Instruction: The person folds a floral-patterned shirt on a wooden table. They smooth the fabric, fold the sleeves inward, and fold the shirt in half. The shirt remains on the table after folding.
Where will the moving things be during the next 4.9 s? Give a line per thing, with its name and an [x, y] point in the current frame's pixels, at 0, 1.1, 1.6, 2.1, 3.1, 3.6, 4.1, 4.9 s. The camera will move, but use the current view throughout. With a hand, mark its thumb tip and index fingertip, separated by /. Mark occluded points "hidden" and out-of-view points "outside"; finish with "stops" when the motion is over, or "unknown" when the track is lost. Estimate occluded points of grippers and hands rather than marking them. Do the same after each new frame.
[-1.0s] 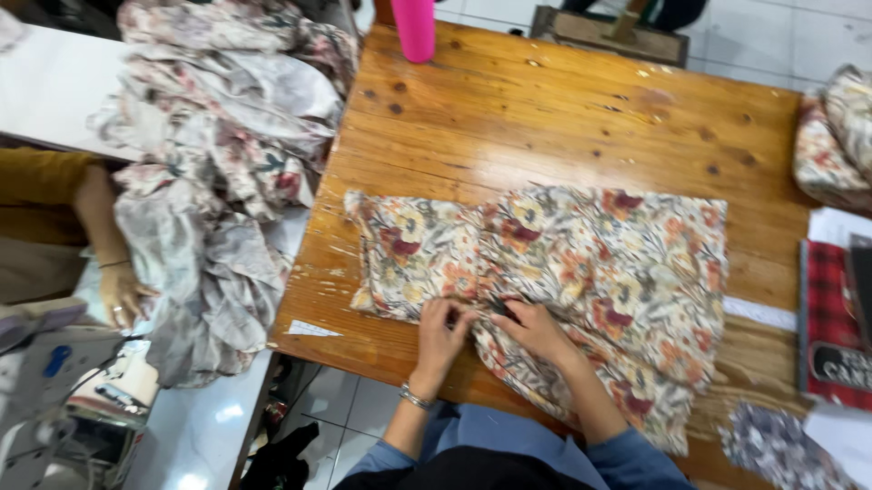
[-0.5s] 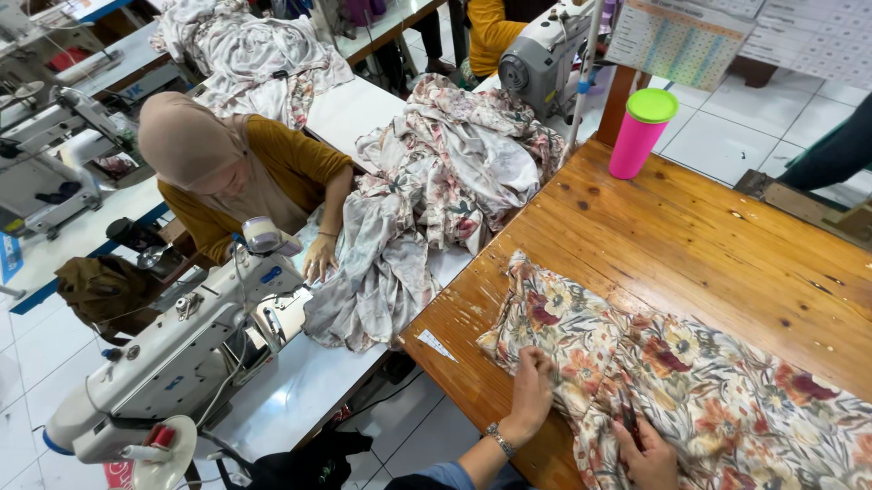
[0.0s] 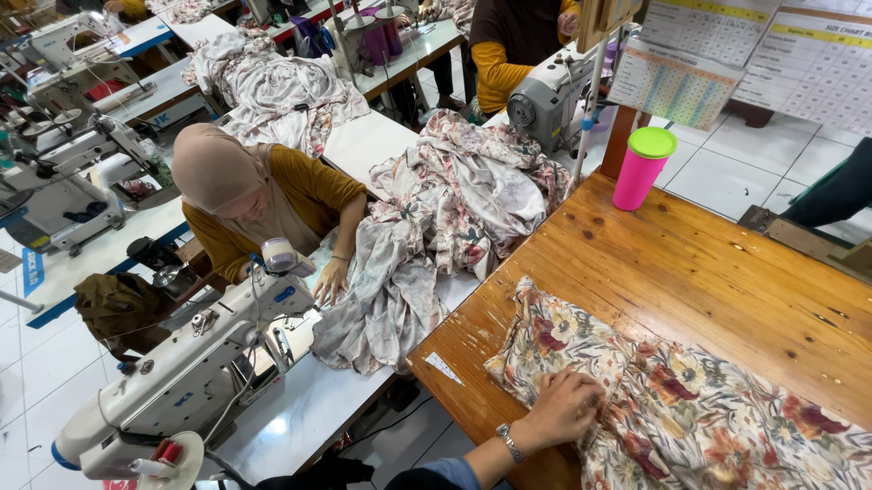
cream and orange floral shirt: [695, 422] outside outside outside outside outside outside outside
left hand: [594, 413]/[604, 392] [578, 380]/[575, 350] [587, 389]/[574, 352] [628, 437]/[622, 383] [633, 455]/[636, 400] [613, 389]/[606, 388] [616, 384]/[605, 386] [615, 387]/[611, 378]
right hand: [729, 431]/[750, 415] [645, 396]/[645, 382] [758, 421]/[746, 430] [653, 461]/[658, 437] [642, 398]/[638, 403] [618, 407]/[623, 406] [647, 404]/[638, 407] [650, 411]/[641, 409]

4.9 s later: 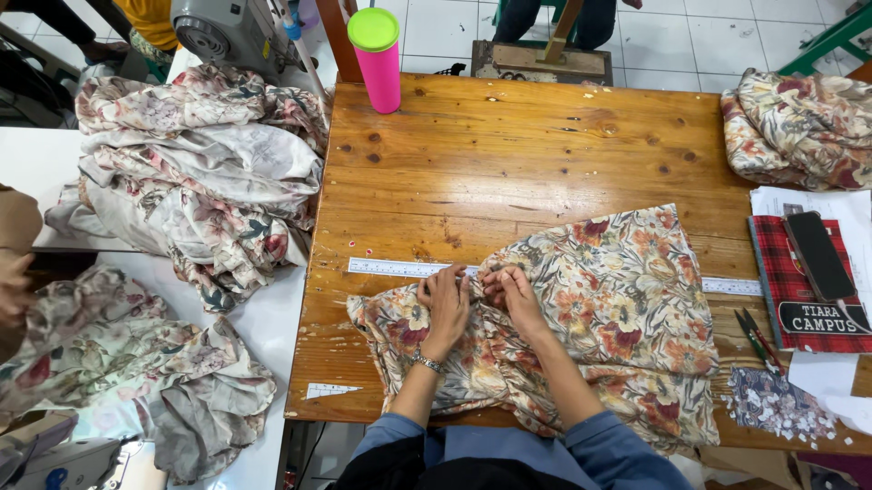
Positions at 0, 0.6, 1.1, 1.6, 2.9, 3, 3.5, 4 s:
cream and orange floral shirt: [561, 321] [562, 329] [567, 352] [586, 347] [554, 332] [553, 331] [555, 344] [566, 356]
left hand: [471, 281]/[464, 273] [503, 322]/[450, 271] [472, 323]/[463, 309] [504, 366]/[509, 358] [344, 420]/[343, 427] [408, 423]/[399, 408] [451, 433]/[445, 413] [412, 433]/[418, 423]
right hand: [504, 275]/[497, 279] [499, 275]/[499, 243] [517, 303]/[515, 284] [528, 320]/[530, 304] [462, 371]/[455, 344] [489, 357]/[483, 338] [567, 399]/[556, 403] [626, 452]/[624, 445]

